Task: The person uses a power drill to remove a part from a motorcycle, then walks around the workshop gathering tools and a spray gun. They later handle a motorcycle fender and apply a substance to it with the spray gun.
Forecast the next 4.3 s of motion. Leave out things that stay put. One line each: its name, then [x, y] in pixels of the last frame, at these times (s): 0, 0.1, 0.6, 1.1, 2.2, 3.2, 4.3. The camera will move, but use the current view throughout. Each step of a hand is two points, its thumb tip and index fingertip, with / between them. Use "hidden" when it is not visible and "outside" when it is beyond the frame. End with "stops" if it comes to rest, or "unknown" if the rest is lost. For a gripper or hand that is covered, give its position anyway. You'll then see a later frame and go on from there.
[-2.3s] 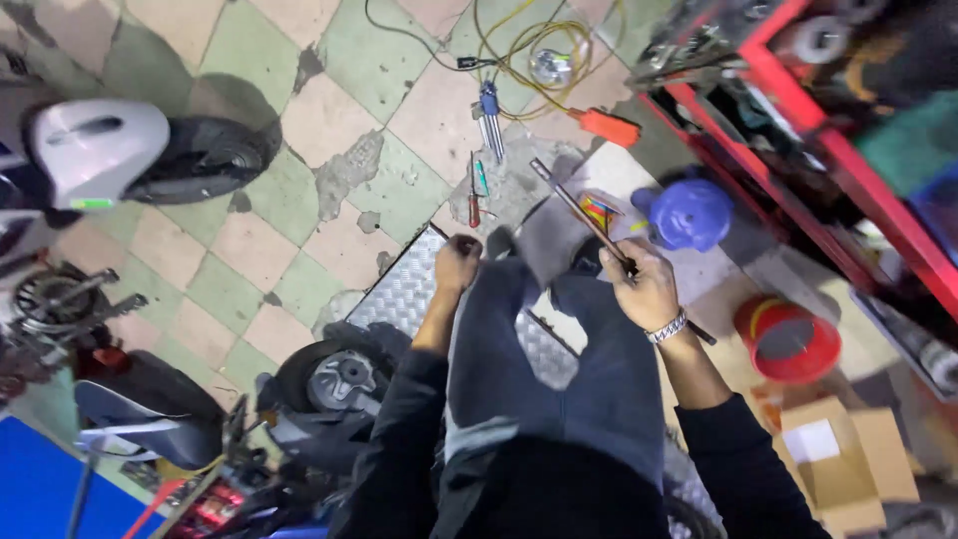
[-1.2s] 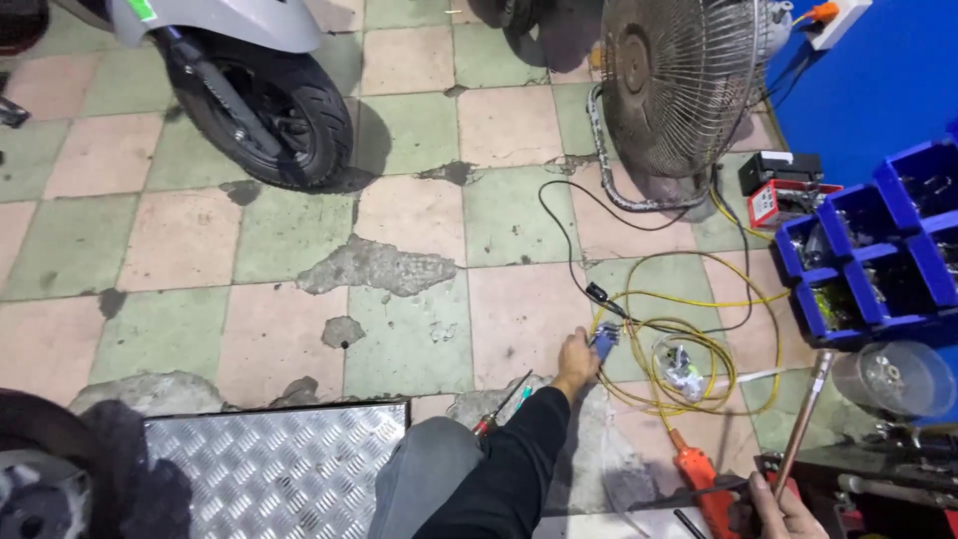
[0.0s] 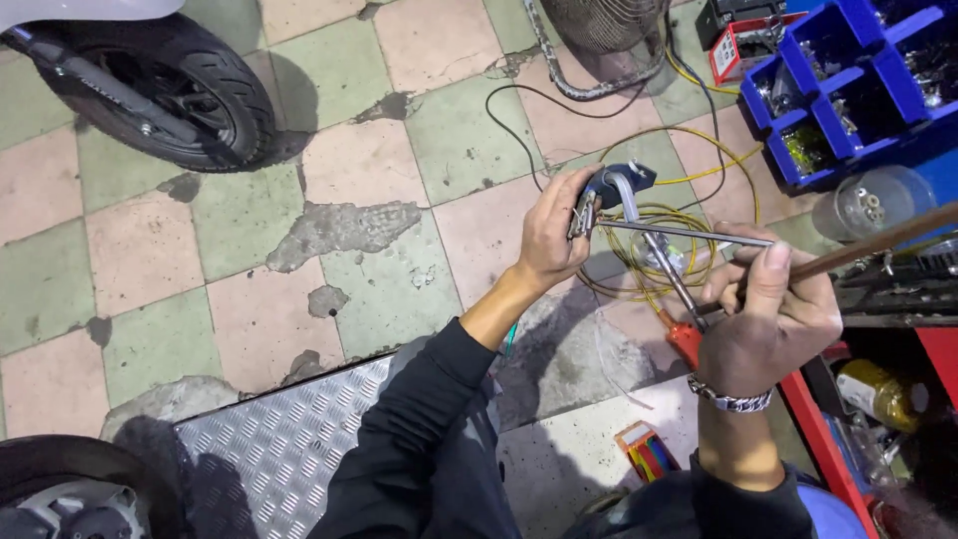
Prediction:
T-handle socket wrench: [838, 258] [852, 276] [873, 279] [824, 247] [676, 222] [671, 265] [766, 382]
hex key set in blue holder: [606, 192] [611, 194] [619, 212] [623, 235] [633, 246] [637, 289] [830, 265]
long single hex key: [681, 232] [697, 237] [725, 234] [703, 234] hidden hidden hidden
left hand: [574, 228]/[593, 169] [578, 223]/[595, 171] [604, 218]/[611, 190] [605, 238]/[618, 214] [624, 231]/[627, 213] [639, 214]/[637, 208] [854, 253]/[843, 245]
right hand: [780, 244]/[739, 256] [799, 252]/[759, 270] [829, 244]/[796, 258] [756, 229]/[736, 261] [605, 262]/[634, 236] [629, 287]/[641, 283] [742, 386]/[727, 392]

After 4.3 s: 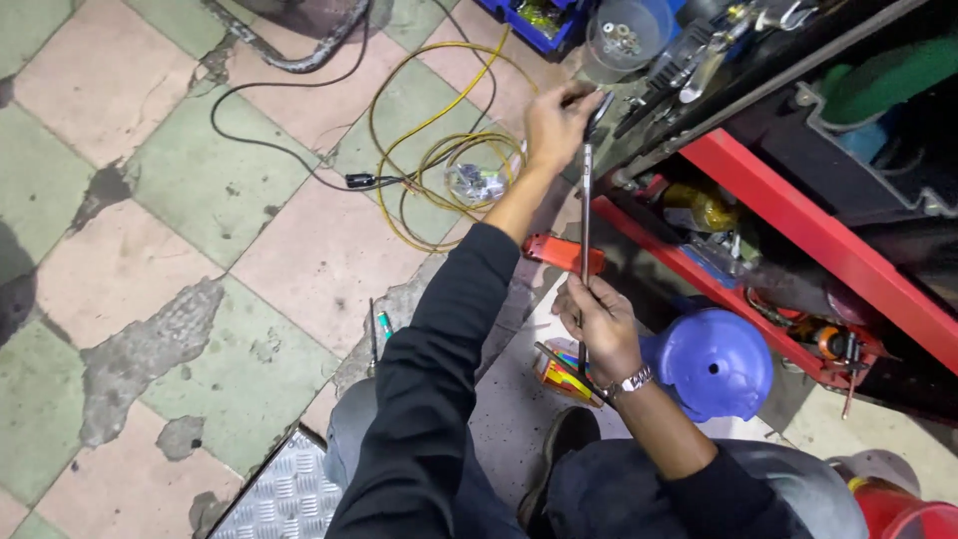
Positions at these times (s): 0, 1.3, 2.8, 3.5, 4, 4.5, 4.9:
T-handle socket wrench: [585, 262] [582, 348] [559, 82] outside hidden hidden hidden
red-handled screwdriver: [373, 332] [364, 369] [278, 93] outside outside hidden hidden
teal tester screwdriver: [385, 325] [385, 325] [345, 190] outside outside hidden hidden
colourful blister pack: [566, 374] [566, 374] [482, 179] outside stops
left hand: [600, 94]/[592, 90] [366, 355]/[347, 352] [450, 163]/[376, 172] outside outside unknown
right hand: [569, 278]/[562, 290] [570, 368]/[587, 353] [527, 178]/[554, 189] outside unknown

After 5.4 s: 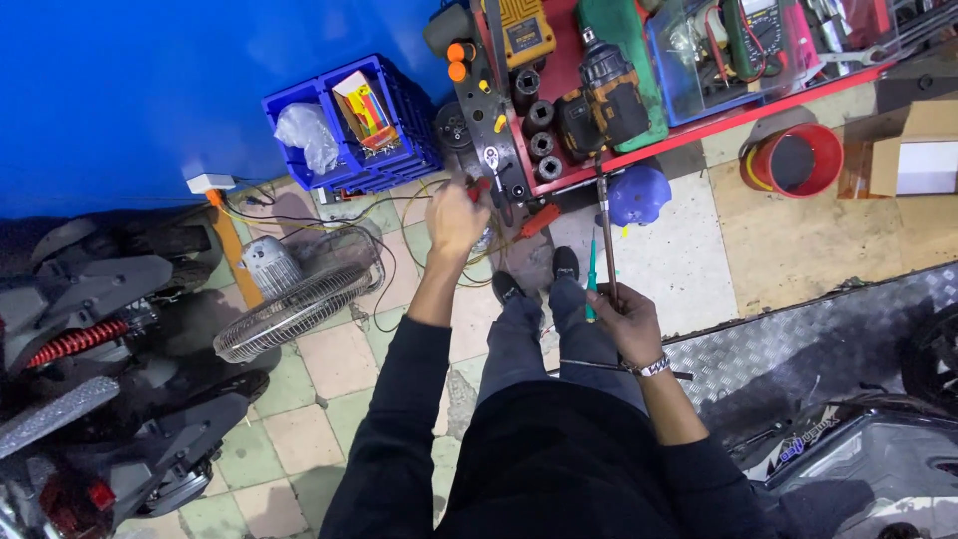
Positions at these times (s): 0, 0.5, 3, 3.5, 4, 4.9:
T-handle socket wrench: [609, 262] [705, 273] hidden hidden hidden hidden
teal tester screwdriver: [591, 280] [681, 264] hidden hidden hidden hidden
left hand: [484, 194]/[473, 185] [510, 179]/[492, 151] [946, 137]/[895, 138] [957, 138]/[900, 140] [886, 184]/[838, 190] [656, 528]/[635, 515]
right hand: [589, 294]/[594, 294] [680, 281]/[680, 275] unknown

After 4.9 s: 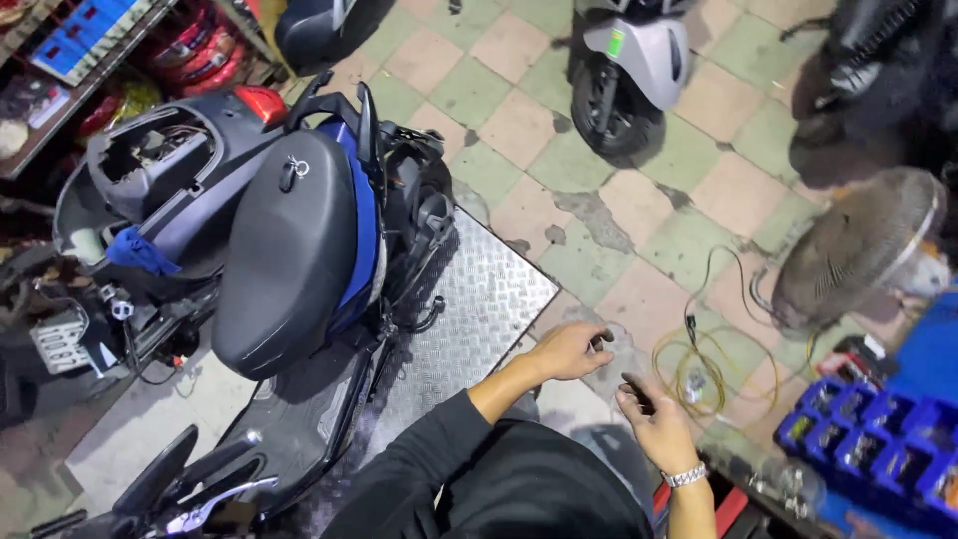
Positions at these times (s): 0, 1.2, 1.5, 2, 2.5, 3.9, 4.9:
left hand: [611, 355]/[609, 340] outside outside outside outside outside outside
right hand: [619, 397]/[622, 376] outside outside outside outside outside outside

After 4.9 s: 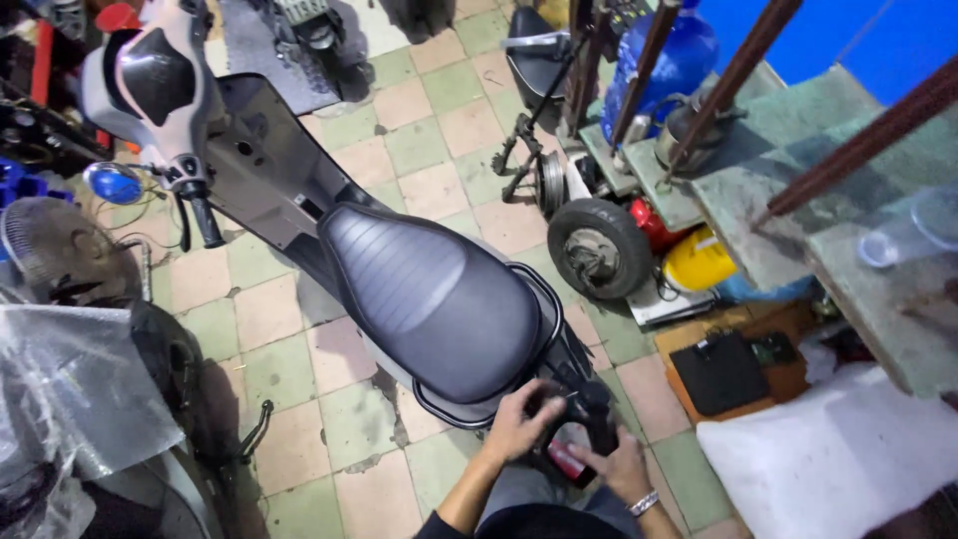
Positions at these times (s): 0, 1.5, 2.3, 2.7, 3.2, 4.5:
black oil bottle with red label: [578, 437] [551, 363] [587, 300] [580, 310] [580, 341] [482, 441]
silver scooter with black seat: [367, 255] [402, 281] [425, 283] [419, 292] [418, 302] [353, 338]
left hand: [562, 403]/[561, 393] [482, 423]/[489, 430] [508, 402]/[522, 409] [493, 408]/[517, 416] [485, 431]/[502, 444] [377, 504]/[377, 519]
right hand: [570, 449]/[595, 424] [553, 366]/[539, 344] [584, 284]/[578, 287] [575, 290]/[568, 294] [577, 319]/[571, 317] [485, 424]/[484, 421]

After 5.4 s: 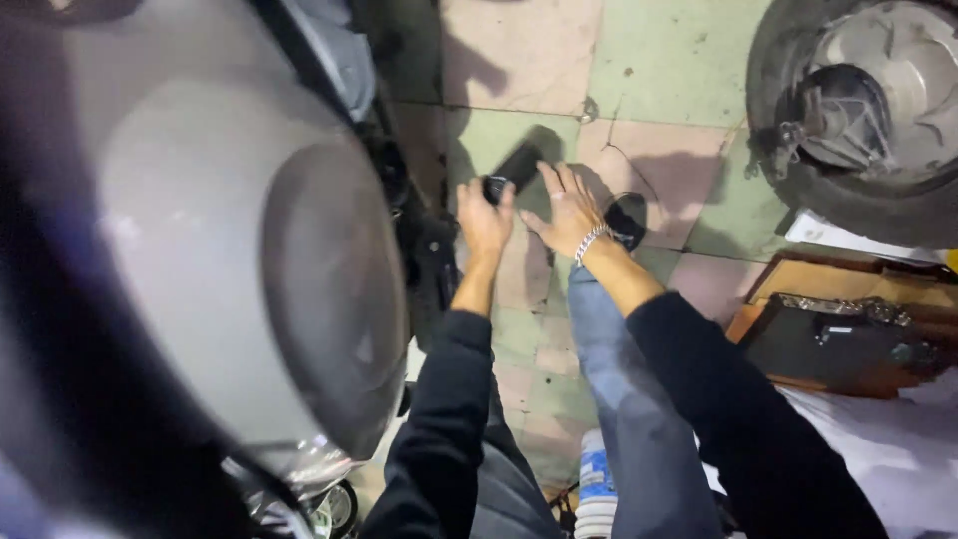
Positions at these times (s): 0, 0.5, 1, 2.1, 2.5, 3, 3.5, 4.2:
black oil bottle with red label: [512, 169] [524, 151] hidden hidden hidden hidden hidden hidden
left hand: [512, 188]/[484, 183] [528, 160]/[515, 184] unknown
right hand: [528, 221]/[539, 168] [671, 208]/[710, 162] unknown

